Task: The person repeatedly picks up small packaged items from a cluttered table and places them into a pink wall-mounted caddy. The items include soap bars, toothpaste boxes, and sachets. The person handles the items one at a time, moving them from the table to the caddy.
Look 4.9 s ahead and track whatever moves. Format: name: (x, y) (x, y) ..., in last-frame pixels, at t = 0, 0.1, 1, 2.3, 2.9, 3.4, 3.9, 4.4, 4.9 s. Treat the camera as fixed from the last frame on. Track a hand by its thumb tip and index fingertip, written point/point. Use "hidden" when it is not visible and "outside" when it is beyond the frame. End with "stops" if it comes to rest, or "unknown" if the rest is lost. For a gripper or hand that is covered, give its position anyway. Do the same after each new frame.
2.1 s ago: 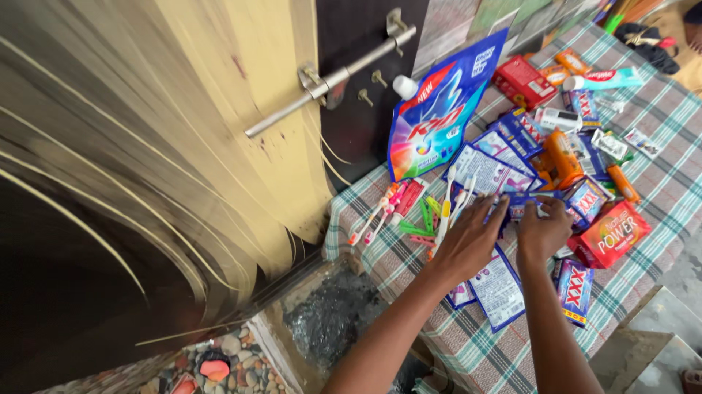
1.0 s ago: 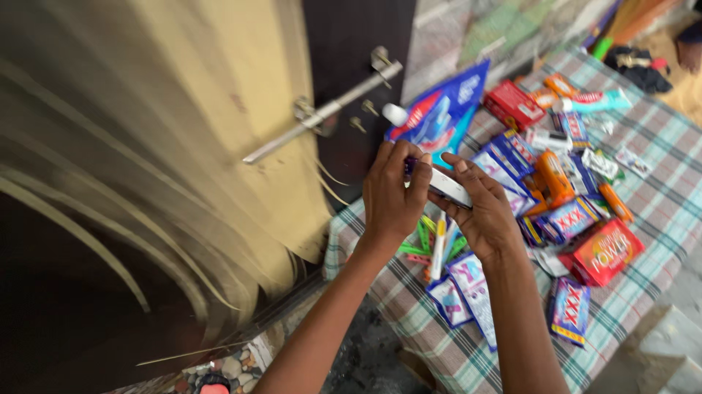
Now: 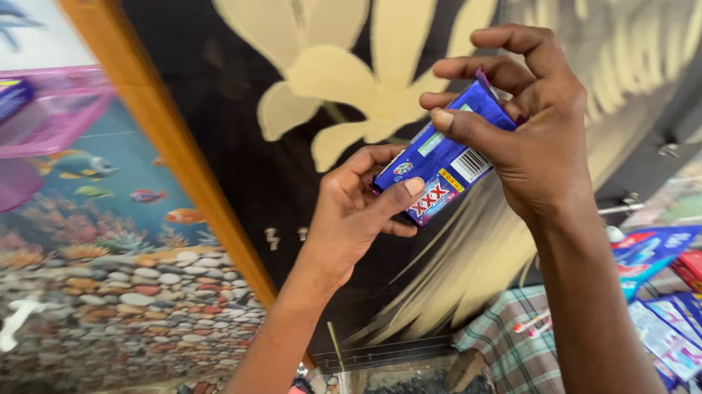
blue XXX soap bar: (444, 153) (413, 146) outside (40, 90) (24, 100) (25, 95) (20, 93) outside outside
left hand: (417, 183)/(413, 151) (371, 179)/(374, 148) outside outside outside outside outside outside outside
right hand: (439, 117)/(478, 37) (391, 105)/(413, 30) outside outside outside outside outside outside (5, 126)/outside

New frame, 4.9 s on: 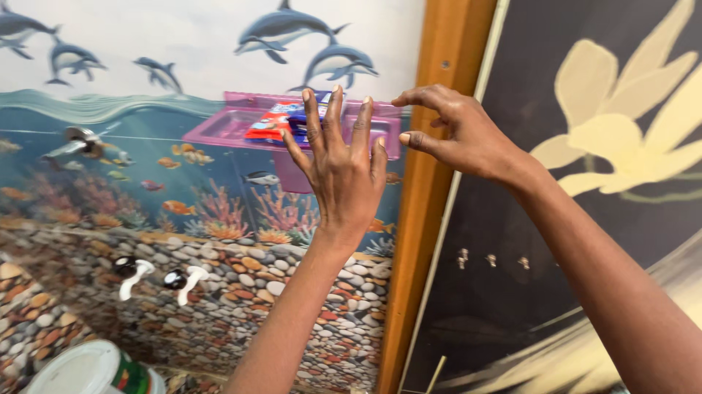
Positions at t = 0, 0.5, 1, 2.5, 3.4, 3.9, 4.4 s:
left hand: (378, 143)/(369, 103) (514, 172)/(528, 128) (629, 225)/(657, 183) outside outside outside outside
right hand: (402, 139)/(399, 102) (542, 139)/(539, 127) (682, 187)/(677, 178) outside outside outside outside

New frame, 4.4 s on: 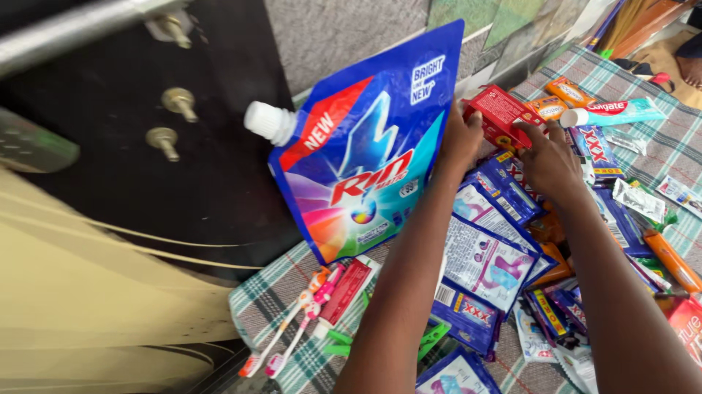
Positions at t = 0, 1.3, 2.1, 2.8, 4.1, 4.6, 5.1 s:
red Nature Power soap box: (503, 117) (549, 99) hidden hidden hidden hidden hidden
left hand: (479, 110)/(454, 91) (530, 118)/(485, 84) unknown
right hand: (520, 153)/(519, 124) (566, 138)/(572, 92) unknown

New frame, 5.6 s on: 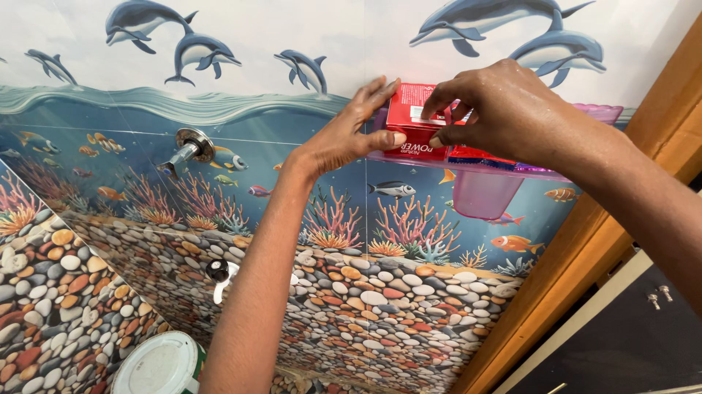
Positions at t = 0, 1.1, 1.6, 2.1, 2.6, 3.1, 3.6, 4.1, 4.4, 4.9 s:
blue XXX soap bar: (554, 107) (554, 107) (544, 123) (545, 119) (503, 77) (422, 95) (419, 92) (424, 78) stops
left hand: (401, 149)/(395, 81) (419, 148)/(440, 84) (545, 163)/(509, 117) (573, 156)/(528, 132) (517, 111)/(481, 94) (429, 118)/(403, 97) (442, 141)/(396, 79) (455, 157)/(393, 109) (460, 157)/(392, 116) (533, 173)/(455, 118)
right hand: (437, 140)/(431, 110) (482, 130)/(477, 89) (524, 102)/(516, 90) (543, 97)/(535, 84) (510, 64)/(506, 44) (434, 84)/(435, 68) (428, 81)/(432, 55) (536, 80)/(530, 60) (602, 101)/(582, 77) (668, 118)/(634, 86)

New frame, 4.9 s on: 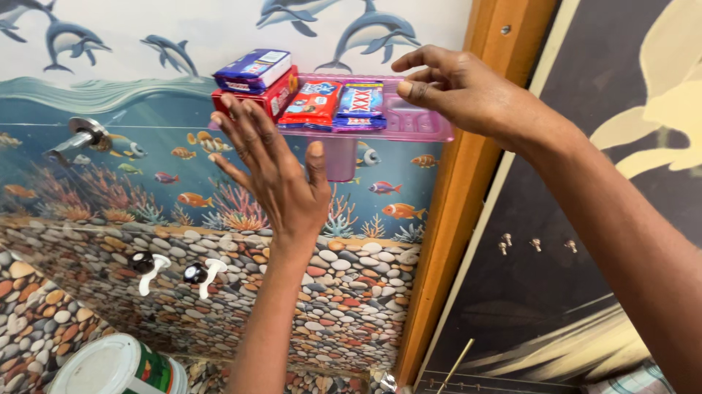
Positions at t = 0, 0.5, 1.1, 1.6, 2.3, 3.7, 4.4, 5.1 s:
left hand: (317, 141)/(250, 100) (573, 162)/(524, 90) outside outside outside outside outside outside
right hand: (402, 92)/(396, 71) (605, 115)/(588, 99) outside outside outside outside outside outside

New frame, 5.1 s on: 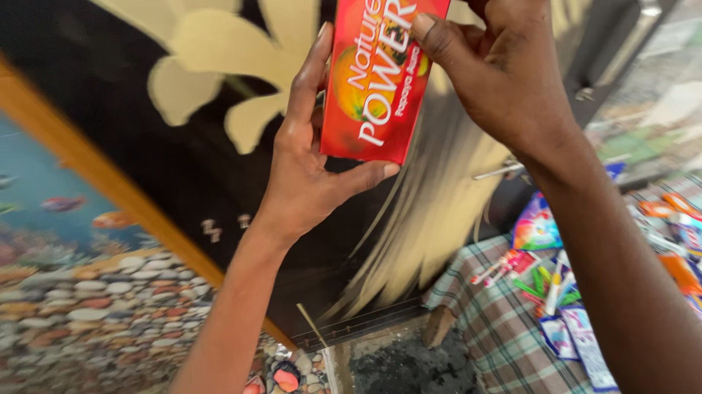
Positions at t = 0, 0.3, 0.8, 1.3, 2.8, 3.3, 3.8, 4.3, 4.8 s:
red Nature Power soap box: (378, 74) (264, 46) outside outside outside outside outside outside outside
left hand: (396, 170)/(324, 39) (290, 162)/outside (50, 183)/outside outside outside (39, 204)/outside (66, 204)/outside (63, 203)/outside (58, 199)/outside
right hand: (423, 21)/outside outside outside outside outside outside outside outside outside

